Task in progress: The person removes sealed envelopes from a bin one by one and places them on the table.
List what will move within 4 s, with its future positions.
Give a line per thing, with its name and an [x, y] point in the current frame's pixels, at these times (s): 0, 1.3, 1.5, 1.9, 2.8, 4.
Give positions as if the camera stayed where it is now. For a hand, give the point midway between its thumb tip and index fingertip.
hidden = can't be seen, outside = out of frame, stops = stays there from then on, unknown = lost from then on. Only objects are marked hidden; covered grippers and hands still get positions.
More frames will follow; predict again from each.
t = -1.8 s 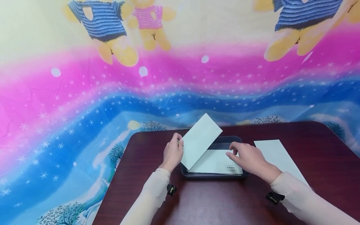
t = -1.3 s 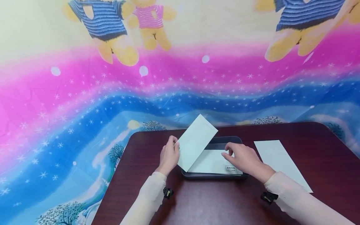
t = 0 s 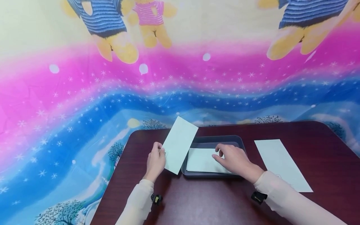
pale green envelope: [179, 145] [164, 153] [165, 153] [166, 154] stops
left hand: [164, 148] [153, 156] [153, 157] [155, 161] [155, 164] [155, 160]
right hand: [216, 155] [211, 158] [212, 158] [209, 160] [206, 163] [208, 162]

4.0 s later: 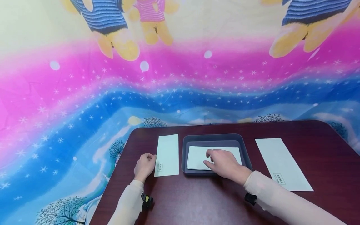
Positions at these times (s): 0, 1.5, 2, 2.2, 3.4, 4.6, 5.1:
left hand: [156, 158] [170, 152] [175, 150] [176, 150] [187, 151] [198, 158] [200, 160]
right hand: [208, 160] [211, 158] [212, 158] [212, 158] [219, 155] [224, 152] [224, 150]

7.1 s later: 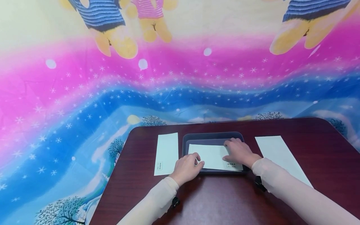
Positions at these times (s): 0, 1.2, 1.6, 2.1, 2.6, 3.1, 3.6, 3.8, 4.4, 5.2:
pale green envelope: [214, 157] [215, 156] [217, 157] [218, 156] [217, 155] [219, 152] [223, 149] [225, 149] [231, 148] [241, 145]
left hand: [204, 163] [205, 162] [207, 159] [208, 158] [208, 157] [208, 155] [209, 155] [209, 155] [210, 155] [214, 155]
right hand: [226, 152] [226, 150] [227, 150] [228, 149] [229, 144] [231, 140] [236, 138] [238, 138] [245, 137] [257, 135]

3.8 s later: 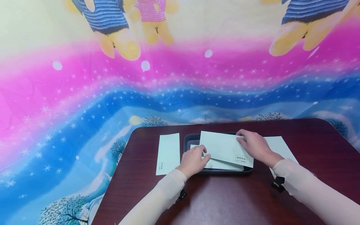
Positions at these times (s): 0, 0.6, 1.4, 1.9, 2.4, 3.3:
pale green envelope: [226, 149] [232, 148] [241, 145] [250, 144] [257, 142] [267, 142]
left hand: [210, 154] [211, 154] [215, 155] [218, 155] [219, 157] [224, 158]
right hand: [239, 138] [246, 137] [258, 135] [268, 135] [277, 136] [291, 139]

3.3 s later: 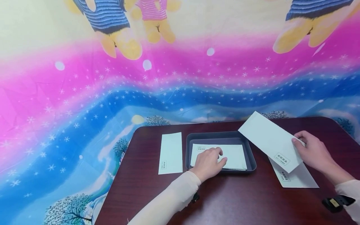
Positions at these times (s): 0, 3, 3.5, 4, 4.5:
pale green envelope: [271, 141] hidden hidden hidden [287, 159]
left hand: [227, 157] [241, 164] [248, 167] stops

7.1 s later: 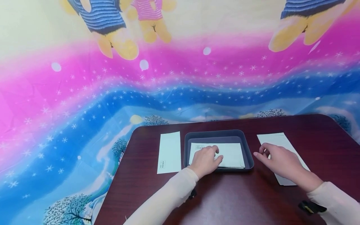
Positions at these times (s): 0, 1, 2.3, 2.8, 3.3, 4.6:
left hand: [222, 155] [214, 151] [211, 153] [211, 151] [207, 144] [208, 143]
right hand: [260, 157] [247, 159] [240, 159] [238, 159] stops

